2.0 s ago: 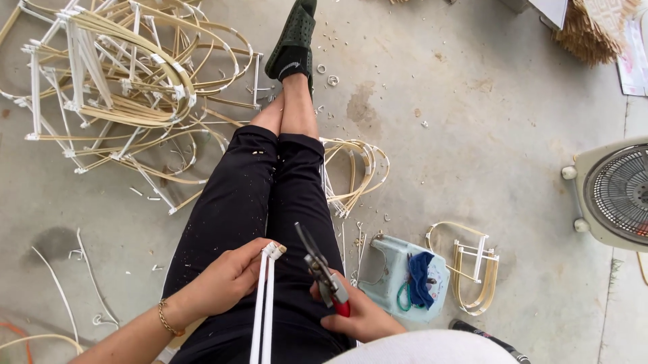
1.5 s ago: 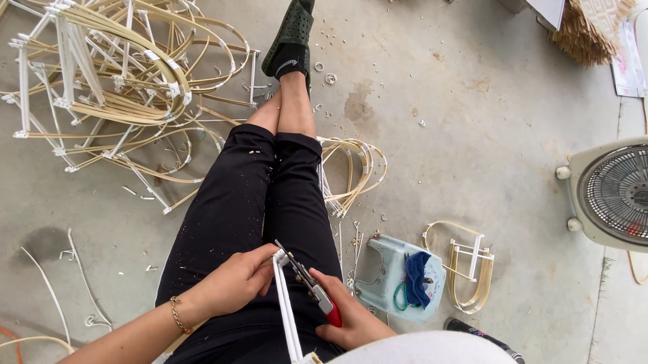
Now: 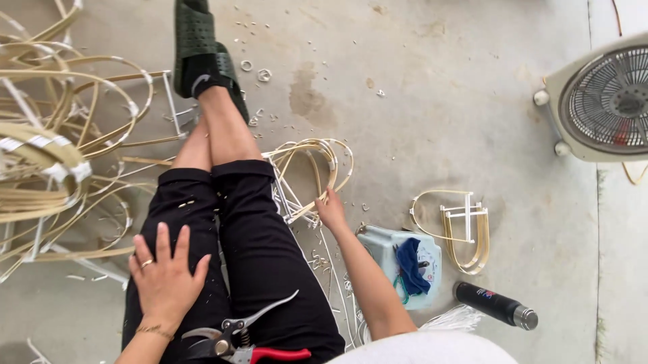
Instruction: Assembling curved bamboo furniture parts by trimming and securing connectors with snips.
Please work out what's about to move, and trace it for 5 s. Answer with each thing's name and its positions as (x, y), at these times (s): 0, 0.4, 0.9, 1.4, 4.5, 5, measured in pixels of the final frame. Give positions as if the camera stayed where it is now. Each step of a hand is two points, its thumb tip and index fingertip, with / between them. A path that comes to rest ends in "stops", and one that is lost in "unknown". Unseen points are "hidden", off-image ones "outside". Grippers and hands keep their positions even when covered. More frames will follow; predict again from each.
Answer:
U-shaped bamboo frame with white crossbars: (309, 180) (314, 178) (272, 274) (201, 340) hidden (181, 301)
left hand: (206, 258)/(185, 228) (203, 254)/(185, 227) (151, 234)/(183, 221) (168, 276)/(172, 257) unknown
right hand: (318, 199)/(329, 187) (337, 194)/(343, 187) (334, 289)/(327, 275) outside/(278, 345) unknown

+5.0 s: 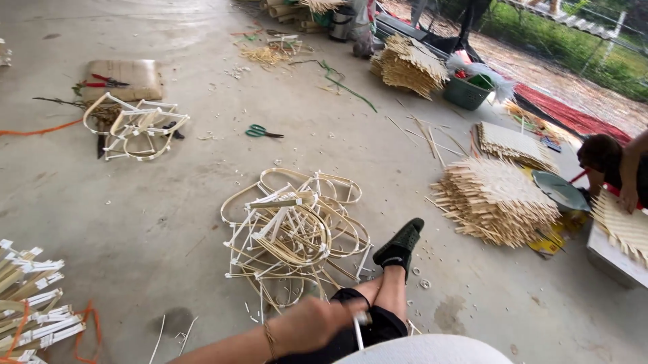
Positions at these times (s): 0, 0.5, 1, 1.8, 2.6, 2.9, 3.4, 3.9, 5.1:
U-shaped bamboo frame with white crossbars: (356, 329) outside outside outside outside outside outside outside outside
left hand: (341, 326)/(360, 312) (332, 347)/(346, 346) outside (302, 322)/(307, 312) (328, 354)/(334, 346) outside outside outside outside

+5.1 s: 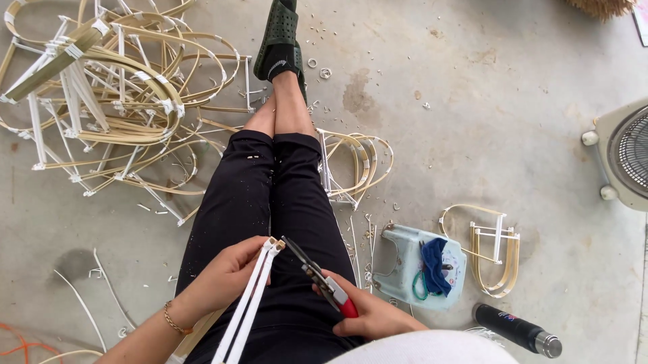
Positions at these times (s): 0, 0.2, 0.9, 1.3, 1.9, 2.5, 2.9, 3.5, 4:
red-handled pruning snips: (322, 281) (319, 286) (314, 262) (259, 289) (275, 289) stops
U-shaped bamboo frame with white crossbars: (235, 308) (255, 314) (258, 315) (227, 229) (267, 219) (172, 118) (138, 33) stops
U-shaped bamboo frame with white crossbars: (352, 166) (352, 166) (352, 166) (352, 166) (352, 166) (352, 166) (346, 167) (327, 199) (309, 216)
left hand: (269, 258)/(283, 249) (277, 264)/(289, 261) (278, 264)/(288, 260) (187, 157)/(197, 145) (187, 162)/(207, 171) (62, 132)/(81, 135) (240, 232)/(208, 201) (266, 202)/(262, 190) (257, 208)/(259, 191)
right hand: (338, 332)/(319, 271) (332, 341)/(317, 270) (316, 291)/(316, 278) (298, 306)/(284, 257) (338, 234)/(320, 256) (324, 216)/(323, 204) (331, 202)/(329, 191) (375, 221)/(374, 207) (353, 260)/(366, 228)

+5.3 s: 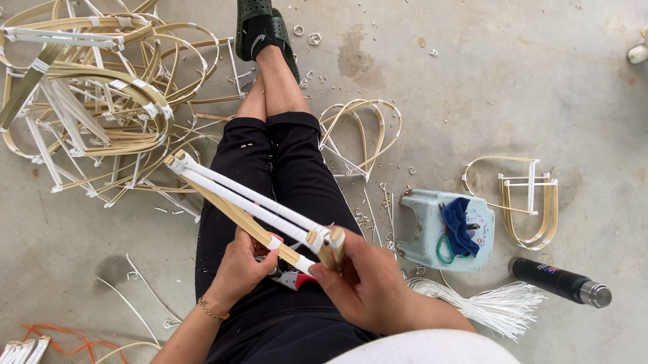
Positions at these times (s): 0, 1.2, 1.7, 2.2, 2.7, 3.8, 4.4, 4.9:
red-handled pruning snips: (289, 275) (289, 275) (289, 275) (289, 275) (289, 275) (289, 275) (289, 275) (293, 262)
U-shaped bamboo frame with white crossbars: (258, 217) (330, 223) (329, 227) (326, 264) (316, 264) (278, 225) (273, 230) (196, 285)
left hand: (276, 250)/(255, 211) (247, 257)/(235, 217) (275, 289)/(269, 246) (298, 270)/(311, 265) (290, 270)/(310, 272) (220, 192)/(201, 162) (207, 181)/(201, 170) (218, 222)/(229, 214)
right hand: (317, 268)/(326, 234) (356, 216)/(361, 191) (342, 213)/(341, 201) (331, 213)/(327, 209) (318, 224)/(314, 218) (326, 221)/(326, 200) (323, 242)/(329, 218) (316, 280)/(308, 228)

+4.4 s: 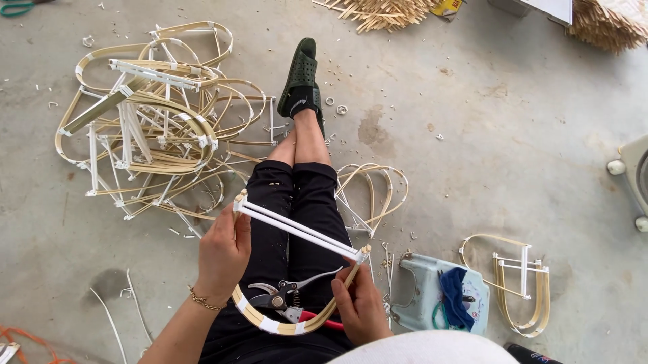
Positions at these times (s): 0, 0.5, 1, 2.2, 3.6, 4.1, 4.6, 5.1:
red-handled pruning snips: (290, 304) (296, 306) (363, 288) (322, 306) (362, 281) (362, 287) (334, 311) (326, 308)
U-shaped bamboo frame with white crossbars: (296, 265) (214, 310) (271, 336) (287, 344) (274, 336) (274, 336) (283, 338) (286, 346)
left hand: (246, 213)/(241, 203) (240, 253)/(251, 247) (283, 283)/(297, 273) (291, 291)/(300, 290) (296, 283)/(304, 285) (295, 288)/(305, 287) (293, 289)/(303, 287) (293, 292)/(301, 292)
right hand: (335, 284)/(342, 264) (316, 327)/(314, 273) (344, 334)/(349, 325) (330, 337)/(324, 308) (354, 317)/(354, 290) (344, 323)/(345, 296) (348, 362)/(331, 300) (335, 341)/(329, 308)

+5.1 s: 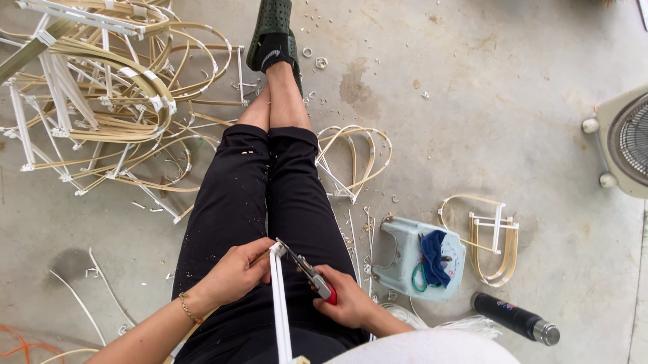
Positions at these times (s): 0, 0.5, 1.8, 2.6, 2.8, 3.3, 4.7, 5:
red-handled pruning snips: (309, 273) (279, 278) stops
U-shaped bamboo frame with white crossbars: (268, 311) (94, 102) (125, 204) stops
U-shaped bamboo frame with white crossbars: (354, 162) (354, 162) (362, 150) (270, 206) (284, 211) (273, 247) (274, 235) (263, 259)
left hand: (274, 259)/(282, 259) (59, 154)/(82, 151) (259, 184)/(244, 149) (239, 209)/(250, 202) (244, 223)/(259, 213) (237, 191)/(250, 186) (223, 168)/(231, 161) (264, 212)/(277, 222)
right hand: (318, 304)/(311, 272) (302, 298)/(288, 273) (356, 203)/(359, 197) (308, 290)/(314, 279) (319, 290)/(321, 284) (311, 322)/(311, 313) (332, 246)/(315, 233) (282, 211)/(305, 164)

